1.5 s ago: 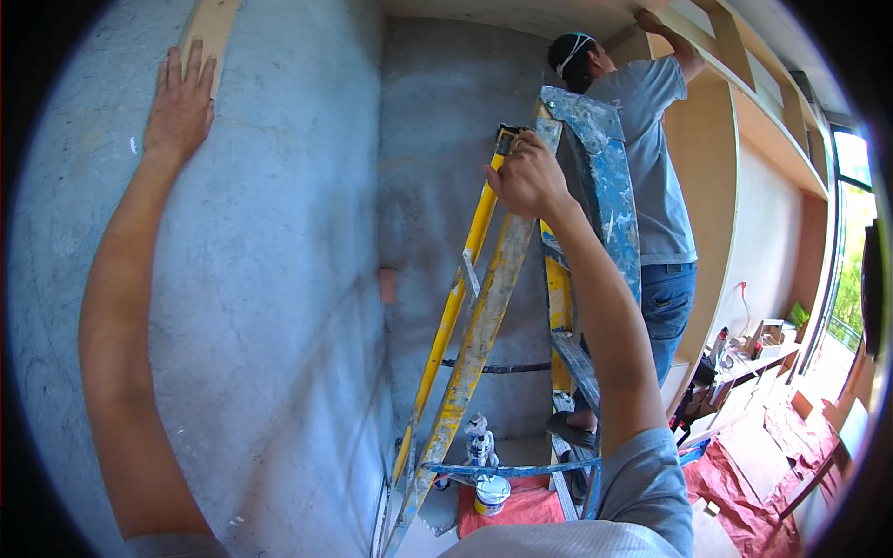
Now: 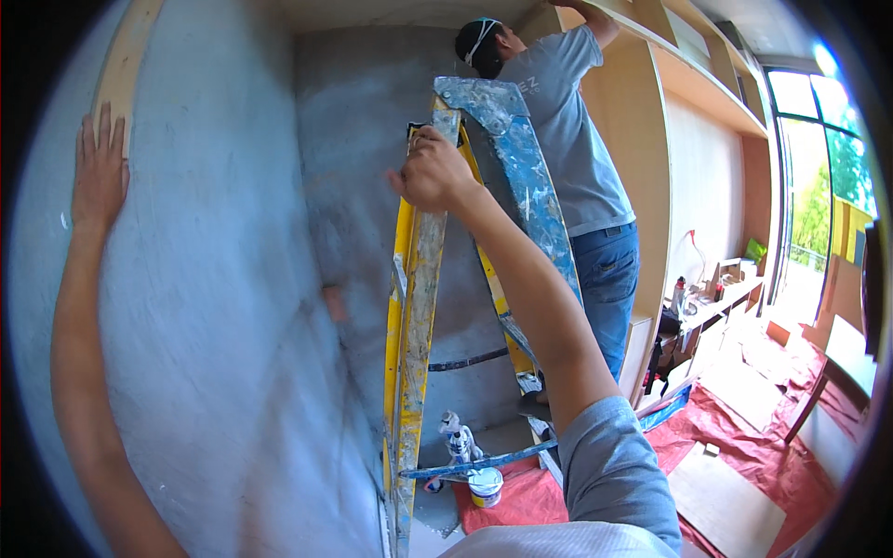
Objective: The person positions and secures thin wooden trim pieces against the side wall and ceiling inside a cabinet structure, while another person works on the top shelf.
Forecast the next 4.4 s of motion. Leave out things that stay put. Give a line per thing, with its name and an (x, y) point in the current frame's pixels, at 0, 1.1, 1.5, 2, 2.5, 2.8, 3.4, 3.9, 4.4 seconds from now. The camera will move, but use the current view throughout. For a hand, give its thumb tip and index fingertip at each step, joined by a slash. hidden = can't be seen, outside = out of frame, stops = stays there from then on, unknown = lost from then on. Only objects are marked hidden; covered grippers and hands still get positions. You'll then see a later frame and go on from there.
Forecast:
thin wooden trim strip: (123, 67) (115, 90) (118, 87) (118, 88) (119, 90) (116, 93) (114, 100) stops

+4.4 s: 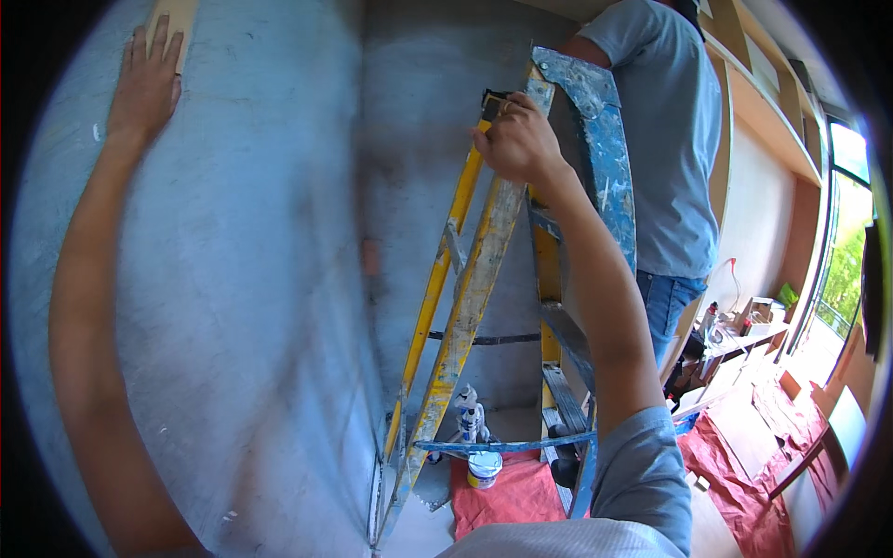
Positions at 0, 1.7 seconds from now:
thin wooden trim strip: (172, 21) outside
left hand: (163, 78)/(173, 29) (181, 81)/(182, 36)

